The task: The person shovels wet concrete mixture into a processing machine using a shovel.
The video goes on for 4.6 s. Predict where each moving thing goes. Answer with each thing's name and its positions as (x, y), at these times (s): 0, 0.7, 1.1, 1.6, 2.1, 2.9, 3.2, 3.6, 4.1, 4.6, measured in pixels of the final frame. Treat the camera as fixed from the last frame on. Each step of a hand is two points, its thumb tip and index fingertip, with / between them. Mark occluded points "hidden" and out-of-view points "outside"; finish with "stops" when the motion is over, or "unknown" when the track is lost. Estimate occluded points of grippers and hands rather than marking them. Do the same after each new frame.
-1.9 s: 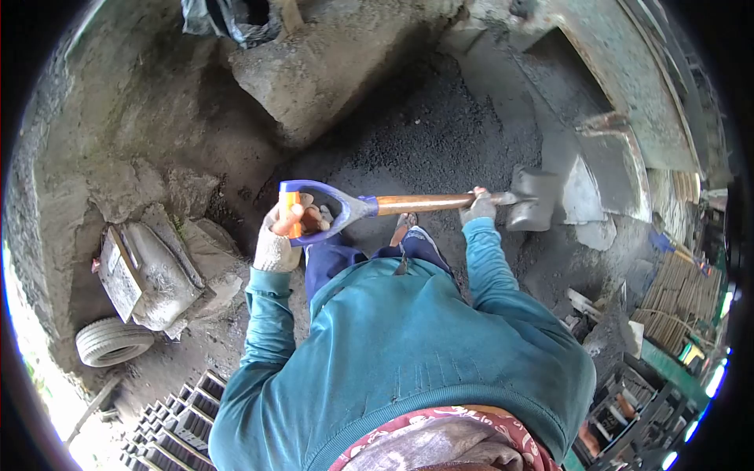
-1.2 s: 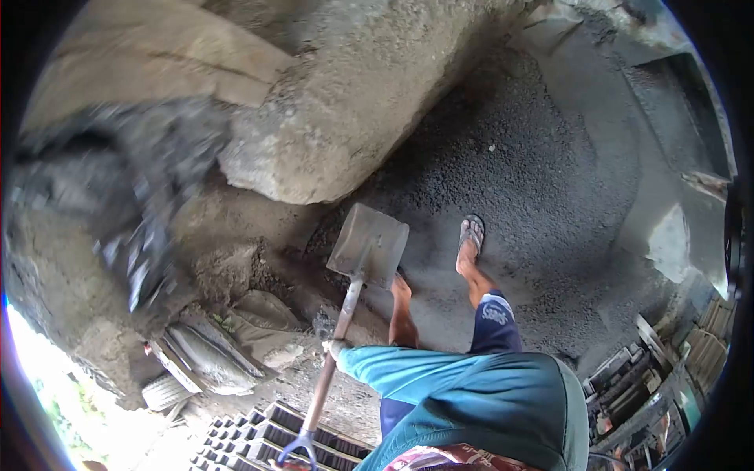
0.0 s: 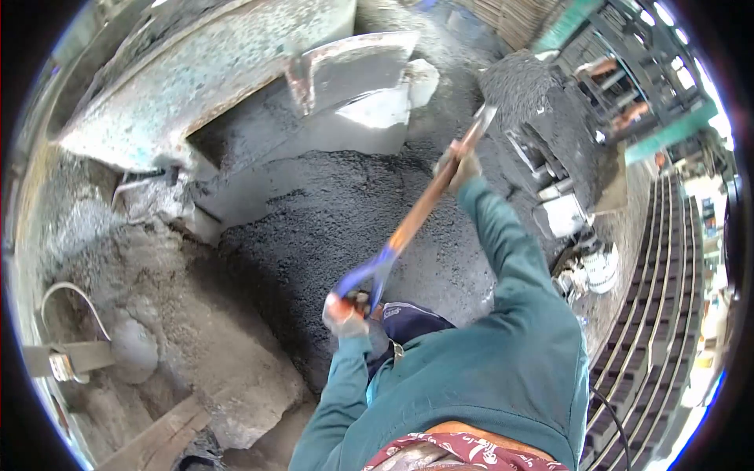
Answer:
shovel with wooden shaft and blue D-handle: (431, 195) (337, 346) (364, 421) (327, 369) (379, 275) (477, 249) (357, 348) (379, 423) (345, 356) (416, 263)
left hand: (326, 295)/(349, 291) (339, 440)/(352, 438) outside (360, 445)/(371, 440) (324, 384)/(339, 383) (400, 365)/(386, 359) (332, 434)/(346, 436) outside (346, 439)/(360, 439) (339, 373)/(358, 376)
right hand: (455, 140)/(456, 151) (327, 324)/(329, 323) (356, 417)/(359, 419) (315, 359)/(318, 359) (373, 245)/(379, 248) (492, 199)/(490, 199) (345, 310)/(348, 311) (363, 419)/(365, 418) (333, 345)/(335, 345) (411, 239)/(411, 239)

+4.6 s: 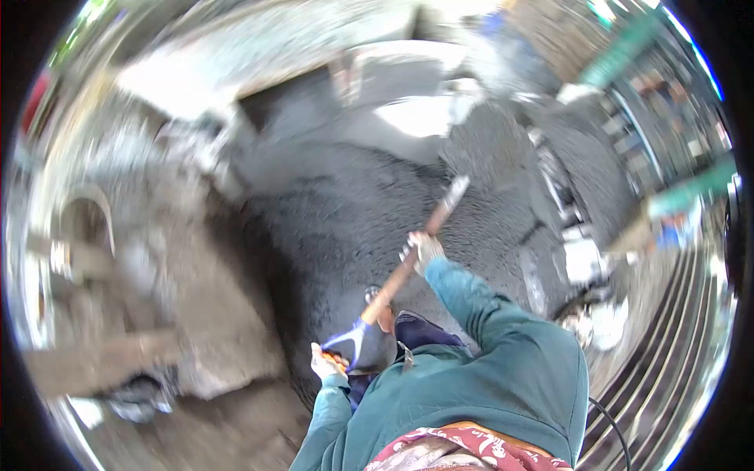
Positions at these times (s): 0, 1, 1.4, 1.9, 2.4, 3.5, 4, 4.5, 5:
shovel with wooden shaft and blue D-handle: (412, 259) (449, 278) (384, 332) (379, 331) (367, 280) (395, 160) (437, 197) (357, 176) (406, 155)
left hand: (310, 345)/(328, 355) (307, 318)/(311, 332) (279, 419)/(285, 405) (321, 313)/(334, 318) (327, 272)/(325, 274) (371, 147)/(367, 150) (414, 180)/(411, 183) (327, 161)/(326, 165) (383, 143)/(381, 145)
right hand: (413, 236)/(414, 237) (458, 258)/(455, 262) (393, 300)/(399, 300) (371, 325)/(366, 339) (524, 254)/(523, 230) (553, 198)/(554, 195) (578, 241)/(580, 239) (505, 200)/(507, 200) (569, 202)/(568, 204)

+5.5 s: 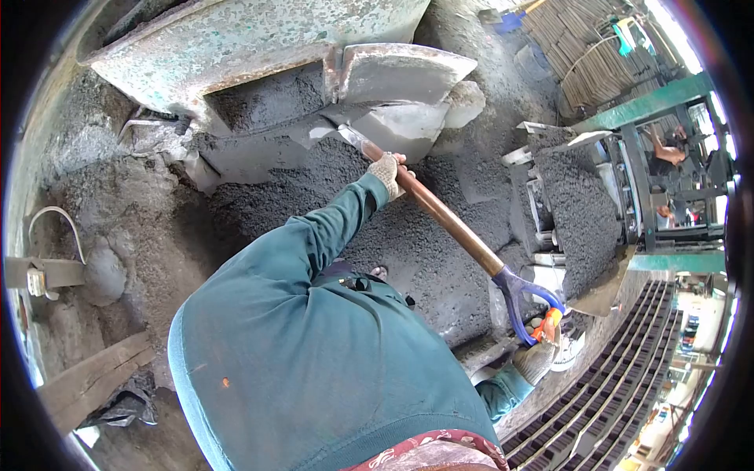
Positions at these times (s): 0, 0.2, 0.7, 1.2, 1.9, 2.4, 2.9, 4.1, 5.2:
shovel with wooden shaft and blue D-handle: (429, 201) (414, 217) (335, 297) (361, 302) (383, 284) (335, 320) (448, 335) (484, 348) (593, 281)
left hand: (402, 157)/(398, 160) (400, 182)/(397, 185) (312, 254)/(313, 259) (360, 268)/(361, 282) (391, 276)/(394, 284) (340, 296)/(344, 306) (471, 334)/(456, 340) (530, 351)/(525, 352) (610, 255)/(605, 253)
right hand: (555, 321)/(553, 315) (552, 354)/(554, 343) (429, 387)/(453, 378) (411, 379)/(413, 377) (426, 375)/(426, 375) (369, 402)/(370, 403) (386, 429)/(381, 427) (392, 425)/(395, 427) (543, 386)/(536, 379)

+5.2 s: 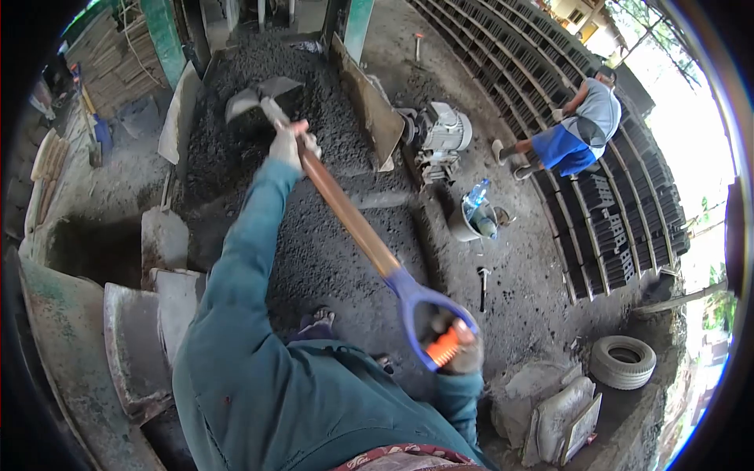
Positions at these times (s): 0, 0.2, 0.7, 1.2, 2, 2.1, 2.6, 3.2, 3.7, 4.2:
shovel with wooden shaft and blue D-handle: (328, 188) (376, 241) (432, 296) (420, 284) (451, 234) (468, 249) (347, 170) (341, 159) (360, 350) (382, 428)
left hand: (307, 122)/(303, 130) (366, 187)/(360, 196) (431, 254)/(426, 263) (395, 249)/(426, 269) (378, 152)/(409, 175) (401, 181)/(445, 207) (278, 161)/(344, 156) (313, 118)/(316, 131) (320, 356)/(329, 360) (354, 431)/(358, 428)
right hand: (458, 320)/(447, 318) (500, 365)/(497, 363) (520, 407)/(514, 402) (509, 406)/(502, 400) (604, 374)/(612, 354) (651, 370)/(661, 360) unknown

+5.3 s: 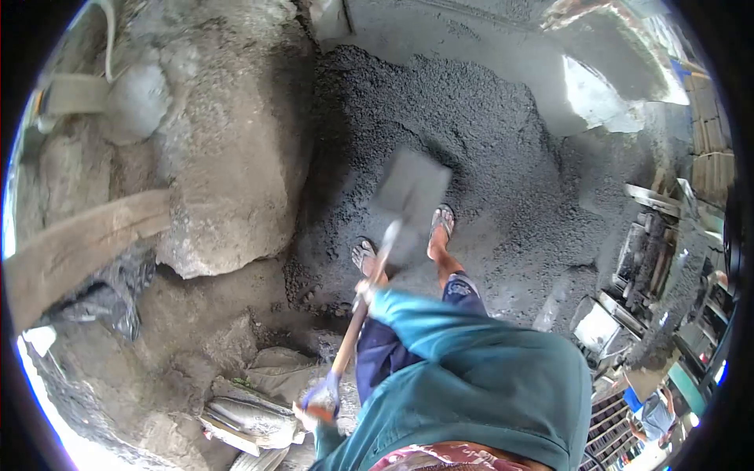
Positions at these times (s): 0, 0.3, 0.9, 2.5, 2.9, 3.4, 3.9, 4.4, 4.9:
shovel with wooden shaft and blue D-handle: (365, 299) (344, 283) (459, 257) (371, 324) (416, 274) (536, 301) (680, 377) (502, 322) (418, 290)
left hand: (296, 404)/(304, 399) (279, 343)/(295, 347) (331, 316)/(352, 331) (319, 402)/(332, 393) (351, 348)/(361, 352) (382, 342)/(402, 351) (614, 431)/(633, 416) (382, 360)/(392, 370) (351, 356)/(360, 356)
right hand: (349, 274)/(348, 272) (358, 266)/(360, 268) (471, 234)/(474, 232) (369, 298)/(369, 299) (415, 248)/(418, 250) (564, 279)/(560, 275) (691, 343)/(689, 339) (509, 300)/(510, 300) (408, 283)/(408, 286)

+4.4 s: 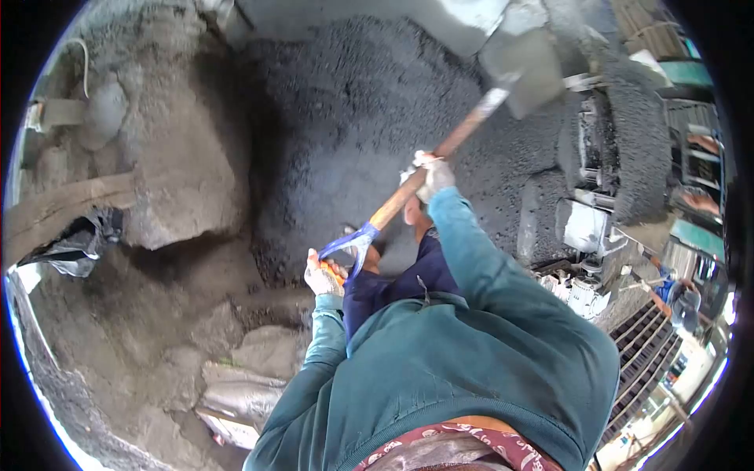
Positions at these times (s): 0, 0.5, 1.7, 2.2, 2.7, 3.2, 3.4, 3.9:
shovel with wooden shaft and blue D-handle: (418, 179) (361, 213) (659, 82) (613, 190) (418, 245) (371, 187) (423, 128) (372, 51)
left hand: (311, 253)/(326, 265) (305, 285)/(315, 286) (558, 27)/(522, 30) (487, 235)/(494, 218) (268, 311)/(259, 308) (250, 332)/(251, 309) (256, 127)/(283, 141) (358, 63)/(359, 68)
right hand: (417, 157)/(420, 159) (351, 212)/(352, 215) (656, 64)/(652, 67) (625, 174)/(618, 174) (440, 201)/(429, 199) (403, 140)/(401, 143) (418, 112)/(400, 119) (594, 7)/outside

